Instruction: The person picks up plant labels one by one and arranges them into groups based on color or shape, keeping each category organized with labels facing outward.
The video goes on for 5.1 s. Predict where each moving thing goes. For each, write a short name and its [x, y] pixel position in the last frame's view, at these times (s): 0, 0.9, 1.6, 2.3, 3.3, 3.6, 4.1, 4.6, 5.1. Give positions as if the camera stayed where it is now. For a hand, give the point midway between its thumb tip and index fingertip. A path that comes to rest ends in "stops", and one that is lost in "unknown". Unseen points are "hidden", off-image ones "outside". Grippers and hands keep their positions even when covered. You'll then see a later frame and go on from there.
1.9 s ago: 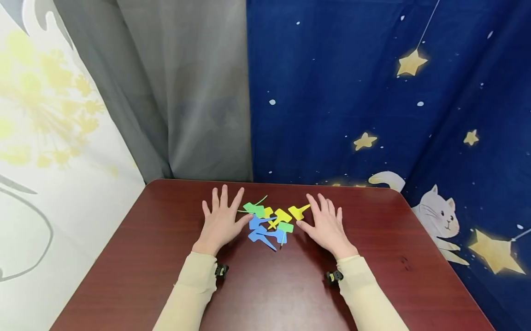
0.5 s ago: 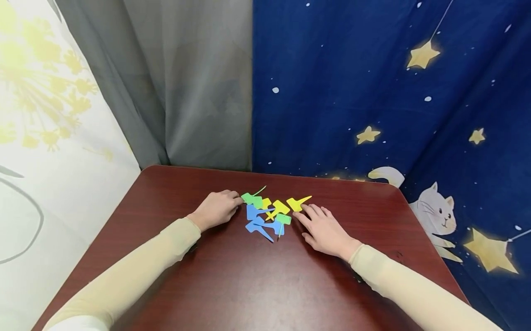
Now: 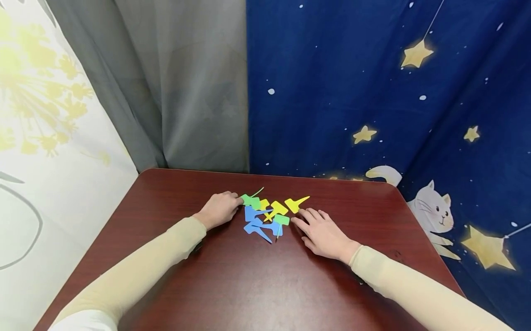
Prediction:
green plant label: [252, 202] [249, 199] [217, 197] [196, 199] [176, 215] stops
left hand: [235, 206] [227, 202] [193, 205] [172, 212] [160, 230] [159, 233] [177, 211] [223, 189] [242, 187]
right hand: [292, 229] [299, 231] [300, 227] [291, 205] [279, 202] [269, 208] [267, 213] [273, 218] [275, 225]

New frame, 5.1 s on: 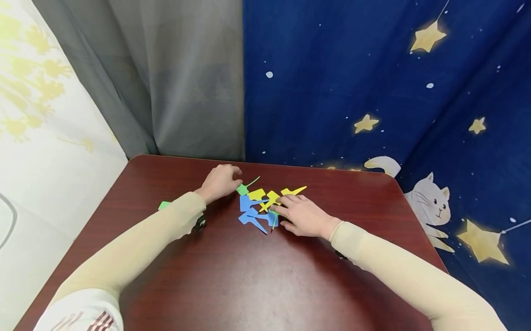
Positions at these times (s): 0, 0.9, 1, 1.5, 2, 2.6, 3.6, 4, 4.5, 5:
green plant label: [246, 188] [246, 188] [245, 192] hidden hidden hidden hidden hidden [199, 194] [187, 202]
left hand: [237, 177] [252, 181] [253, 182] [254, 180] [252, 181] [243, 181] [207, 186] [198, 192] [188, 201] [176, 212]
right hand: [271, 217] [269, 226] [269, 226] [269, 227] [270, 225] [269, 222] [268, 217] [265, 211] [258, 202] [257, 200]

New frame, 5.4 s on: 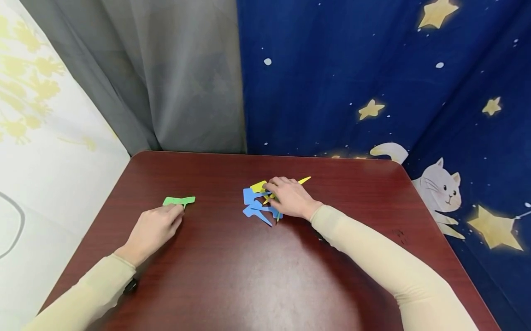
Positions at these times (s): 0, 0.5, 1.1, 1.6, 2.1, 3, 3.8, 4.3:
left hand: [173, 217] [175, 222] [174, 223] [171, 227] [204, 215] [267, 224] [277, 216] [274, 218]
right hand: [261, 194] [256, 195] [258, 196] [258, 195] [268, 189] [283, 189] [286, 201] [289, 203]

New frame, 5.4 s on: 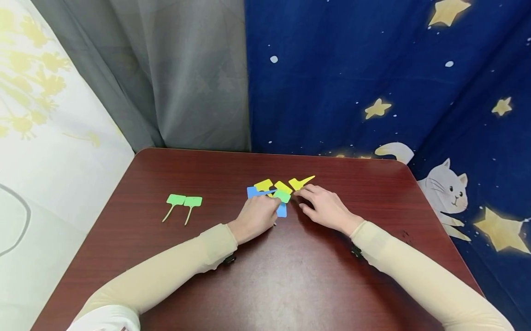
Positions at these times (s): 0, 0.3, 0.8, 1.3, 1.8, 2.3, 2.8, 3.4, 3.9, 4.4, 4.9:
green plant label: [281, 198] [271, 198] [256, 198] [236, 202] [218, 205] [210, 204] stops
left hand: [269, 212] [258, 212] [243, 214] [222, 217] [204, 222] [195, 221] [194, 220] [197, 219] [194, 215] [180, 213] [176, 208]
right hand: [293, 200] [290, 196] [286, 191] [281, 190] [275, 190] [270, 187] [265, 193] stops

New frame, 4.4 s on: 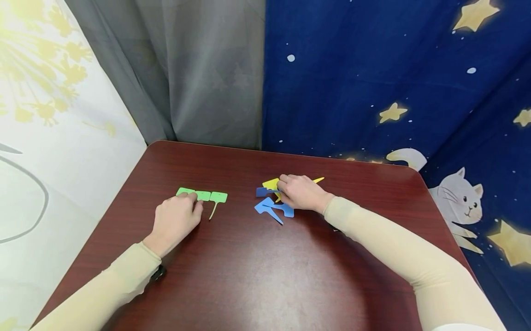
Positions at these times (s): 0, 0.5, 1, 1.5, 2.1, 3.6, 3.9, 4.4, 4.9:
blue plant label: [265, 192] [265, 187] [265, 187] [267, 190] [261, 189] [236, 197] [235, 199] stops
right hand: [276, 194] [275, 192] [272, 189] [272, 195] [263, 190] [234, 201] [234, 205] stops

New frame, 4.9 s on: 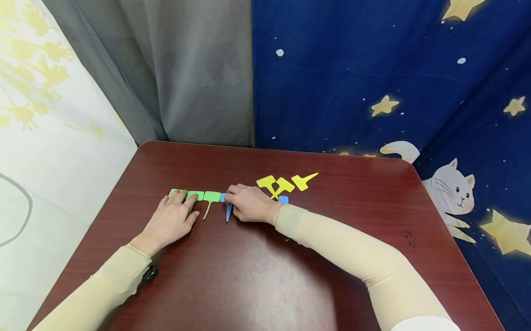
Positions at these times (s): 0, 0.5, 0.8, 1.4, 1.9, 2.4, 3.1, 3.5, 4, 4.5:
blue plant label: [261, 208] [261, 208] [261, 208] [261, 208] [260, 205] [271, 203] [271, 177] [263, 179] [247, 191] [245, 195]
blue plant label: [282, 200] [282, 200] hidden hidden hidden [282, 200] hidden hidden hidden [282, 177]
left hand: [190, 204] [209, 206] [215, 206] [218, 207] stops
right hand: [225, 206] [230, 200] [240, 196] [265, 204] [266, 215] [266, 218] [270, 186] [258, 185] [245, 187] [243, 192]

